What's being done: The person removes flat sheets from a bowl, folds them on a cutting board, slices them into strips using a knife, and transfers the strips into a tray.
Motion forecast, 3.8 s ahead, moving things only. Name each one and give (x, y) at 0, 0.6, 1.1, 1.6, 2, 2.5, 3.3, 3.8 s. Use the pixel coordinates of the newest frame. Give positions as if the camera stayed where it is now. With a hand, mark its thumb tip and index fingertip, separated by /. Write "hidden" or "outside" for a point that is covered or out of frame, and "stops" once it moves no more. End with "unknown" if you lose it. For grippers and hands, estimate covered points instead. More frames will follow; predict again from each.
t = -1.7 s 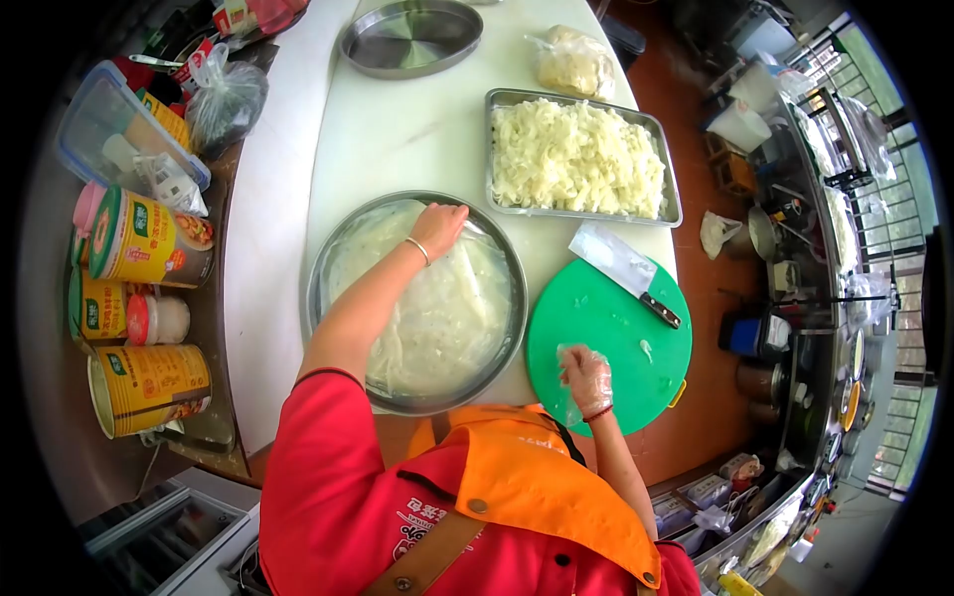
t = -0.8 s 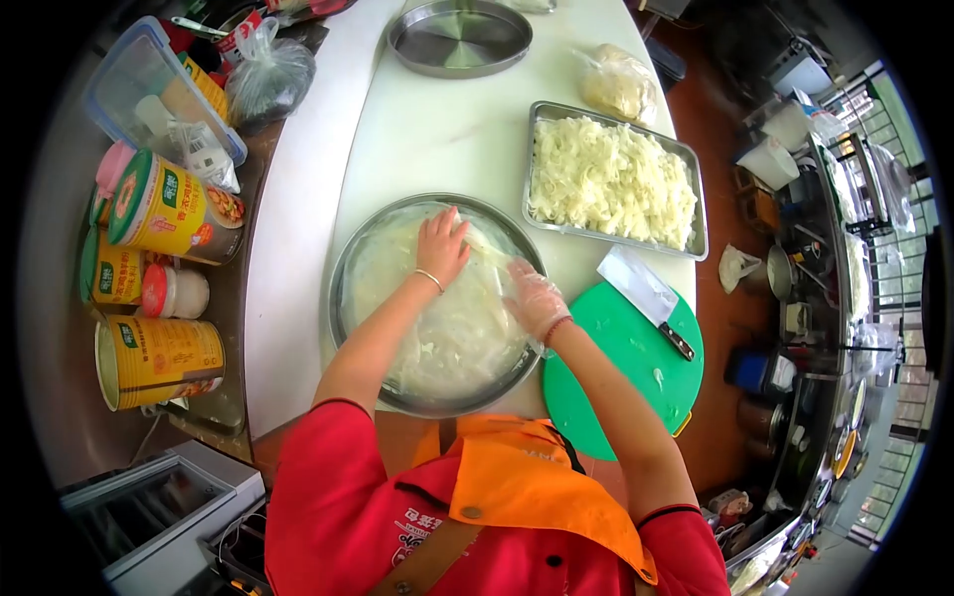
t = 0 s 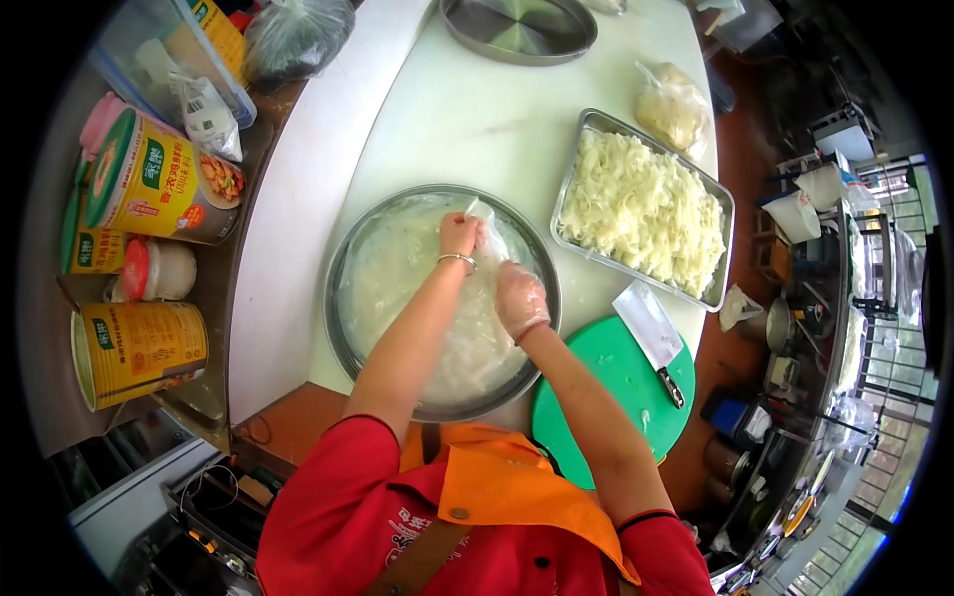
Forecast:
translucent white noodle sheet: (455, 295) (458, 294) (457, 295) (439, 305) (424, 318) (409, 319) (415, 328) (415, 324)
left hand: (477, 217)/(472, 219) (471, 229)/(464, 231) (453, 211)/(448, 212) (411, 237)/(414, 240) (366, 257)/(353, 240) (374, 299)/(363, 294) (343, 311)/(341, 297) (374, 305)/(371, 299)
right hand: (502, 283)/(505, 279) (494, 309)/(492, 300) (492, 316)/(490, 310) (476, 355)/(462, 345) (459, 390)/(447, 380) (434, 408)/(429, 403) (445, 394)/(444, 386) (462, 319)/(468, 309)

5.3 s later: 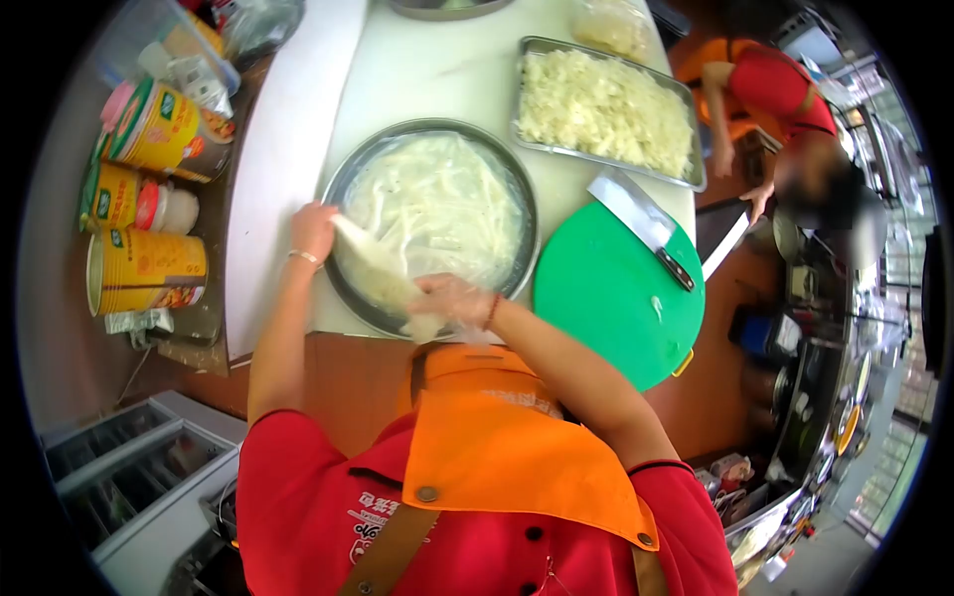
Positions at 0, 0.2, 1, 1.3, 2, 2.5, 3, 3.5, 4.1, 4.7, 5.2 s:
translucent white noodle sheet: (382, 276) (368, 276) (642, 294) (620, 294) (600, 293) (603, 292) (612, 300) stops
translucent white noodle sheet: (435, 209) (435, 209) (435, 209) (435, 209) (435, 209) (442, 227) (424, 226) (414, 227) (425, 250) (408, 268) (619, 262)
left hand: (329, 220)/(334, 216) (301, 221)/(307, 213) (592, 231)/(592, 229) (566, 254)/(580, 253) (458, 186)/(462, 177) (471, 154)/(474, 151) (459, 222)/(450, 209) (354, 208)/(355, 198) (371, 219)/(377, 198) (354, 223)/(348, 220) (533, 218)/(526, 208)
right hand: (409, 309)/(406, 303) (419, 310)/(409, 307) (735, 332)/(732, 335) (707, 331)/(705, 329) (645, 342)/(643, 332) (589, 312)/(587, 308) (461, 214)/(459, 197) (489, 226)/(479, 220) (480, 235)/(483, 227) (454, 274)/(454, 262) (701, 318)/(698, 308)

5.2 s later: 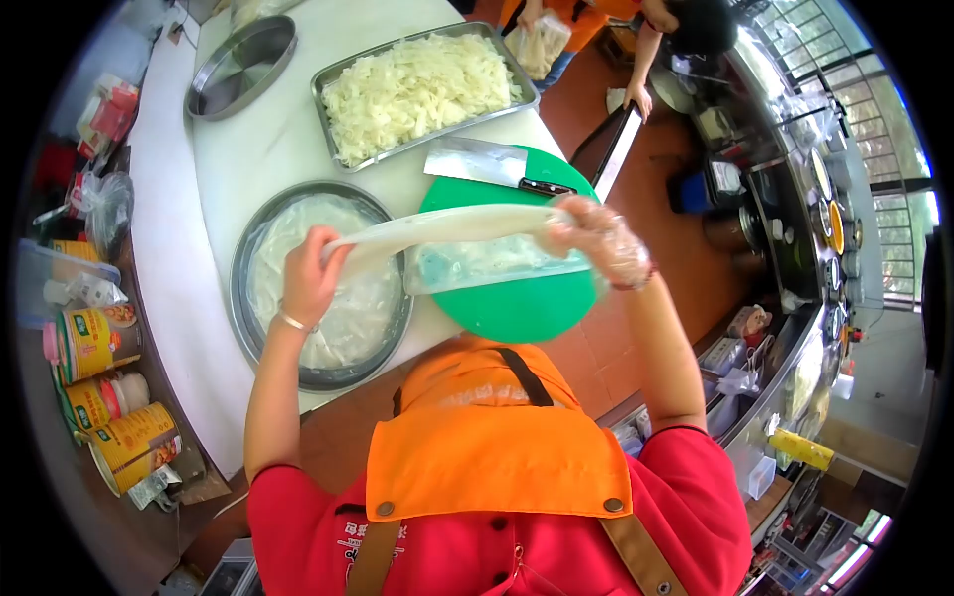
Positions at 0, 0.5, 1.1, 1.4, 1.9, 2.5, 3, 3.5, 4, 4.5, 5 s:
cleaver with black handle: (493, 167) (493, 167) (491, 167) (495, 172) (607, 262) (601, 252) (586, 252) (577, 256) (563, 254) (557, 258) (551, 251)
translucent white noodle sheet: (447, 228) (527, 235) (499, 258) stops
left hand: (347, 244)/(336, 240) (461, 231)/(461, 223) (482, 284)/(496, 246) (498, 222)/(519, 191) (589, 211)/(592, 206) (593, 214)/(597, 205) (577, 220)/(580, 209) (570, 224)/(572, 209) (557, 220)/(560, 204) (550, 221)/(550, 206) (536, 220)/(536, 203)
right hand: (552, 229)/(548, 220) (607, 213)/(607, 209) (545, 191)/(542, 180) (545, 210)/(547, 208) (620, 306)/(631, 310) (617, 295)/(627, 306) (597, 295)/(606, 303) (586, 300)/(599, 310) (575, 298)/(588, 305) (567, 304)/(584, 311) (562, 297)/(581, 301)

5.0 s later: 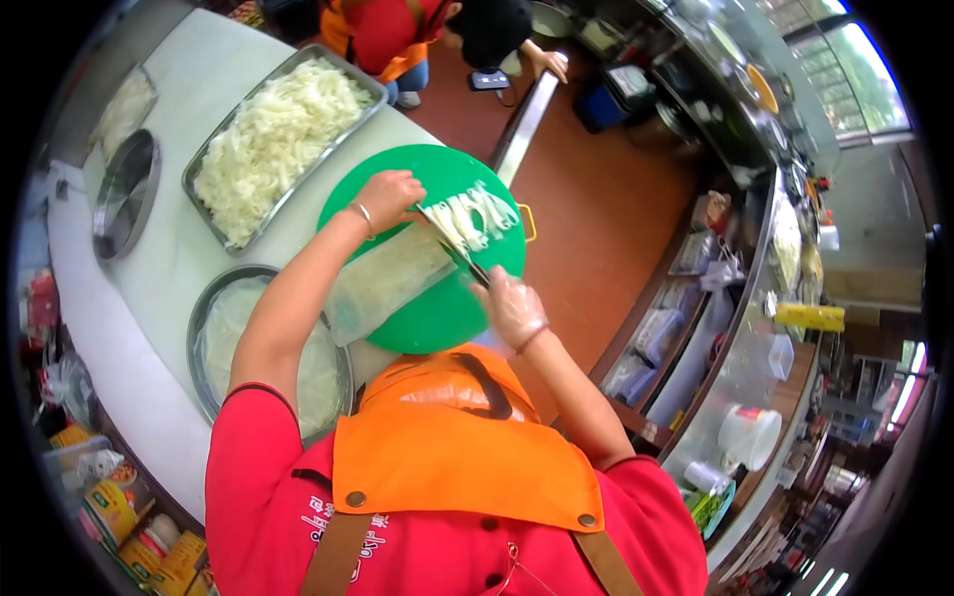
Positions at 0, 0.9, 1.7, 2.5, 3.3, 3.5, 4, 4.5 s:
cleaver with black handle: (450, 243) (435, 254) (419, 265) (405, 276) (388, 288) (381, 274) (379, 293) (372, 285)
left hand: (418, 222)/(410, 206) (399, 232)/(391, 219) (386, 249)/(380, 237) (368, 261)/(357, 246) (355, 271)/(344, 257) (344, 260)/(332, 243) (344, 277)/(328, 259) (336, 276)/(321, 259)
right hand: (473, 289)/(496, 283) (453, 298)/(475, 294) (440, 320)/(458, 312) (422, 327)/(443, 321) (410, 336)/(429, 329) (401, 318)/(421, 313) (397, 337)/(415, 332) (392, 332)/(408, 329)

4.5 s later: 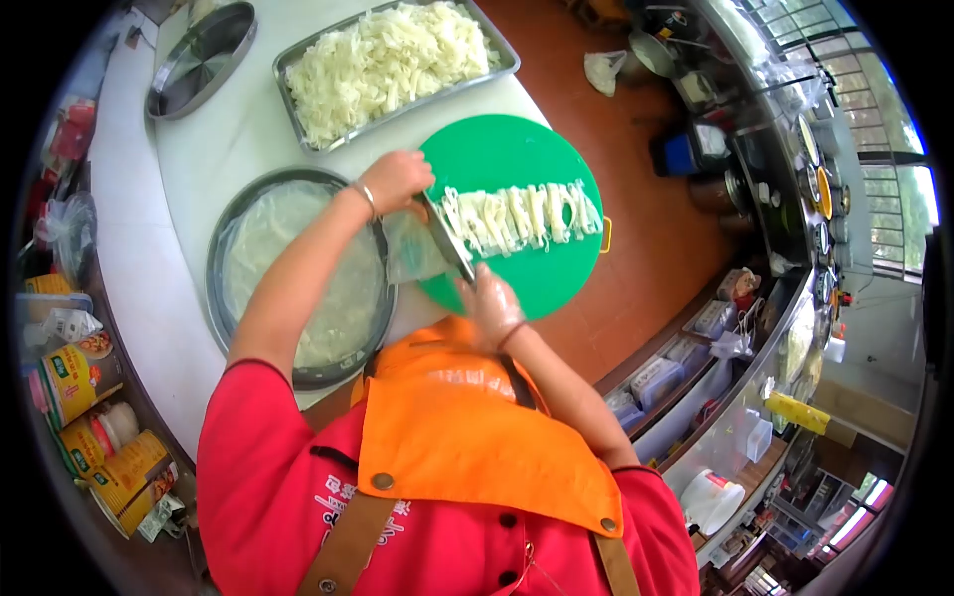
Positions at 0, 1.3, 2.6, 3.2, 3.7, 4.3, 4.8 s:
cleaver with black handle: (446, 235) (476, 145) stops
bunch of white noodle strips: (520, 216) (509, 218) (477, 53) (461, 45) hidden hidden hidden
small noodle sheet end piece: hidden (407, 234) (407, 234) (407, 234) (412, 243) (419, 253) (488, 241)
left hand: (423, 212)/(416, 189) (462, 207)/(463, 203) (465, 40)/(461, 39) (443, 40)/(430, 27) (410, 226)/(410, 202) (412, 239)/(408, 231) (498, 239)/(486, 231)
right hand: (457, 288)/(472, 290) (522, 176)/(538, 167) (478, 52)/(481, 62) (484, 44)/(494, 31) (484, 219)/(491, 224) (504, 260)/(509, 262) (535, 224)/(541, 227)

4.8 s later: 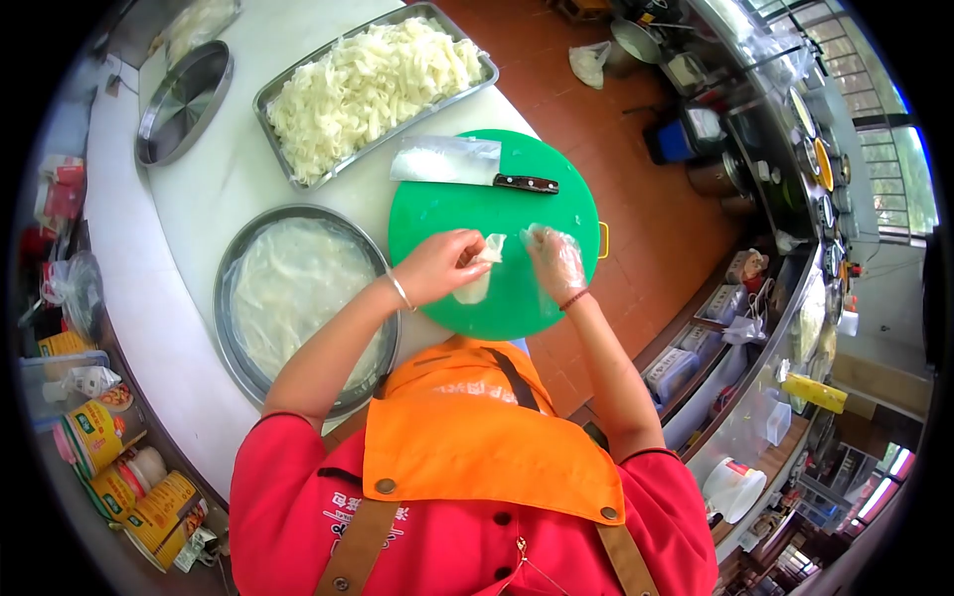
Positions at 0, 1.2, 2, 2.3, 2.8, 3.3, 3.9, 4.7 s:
cleaver with black handle: (464, 164) (489, 233) (486, 228) (462, 227) (468, 225) (462, 248) (463, 248) (473, 250)
small noodle sheet end piece: (477, 271) (470, 242) (473, 239) (473, 239) (473, 239) (473, 239) (473, 239) (452, 248)
left hand: (488, 266)/(476, 258) (461, 261)/(475, 243) (465, 266)/(475, 249) (471, 270)/(479, 256) (468, 276)/(476, 264) (461, 287)/(470, 274) (466, 301)/(472, 285) (476, 269)/(443, 229)
right hand: (528, 241)/(535, 242) (538, 267)/(546, 263) (531, 265)/(543, 261) (506, 258)/(514, 250) (507, 262)/(517, 253) (505, 281)/(520, 275) (499, 283)/(515, 281) (482, 305)/(489, 302)

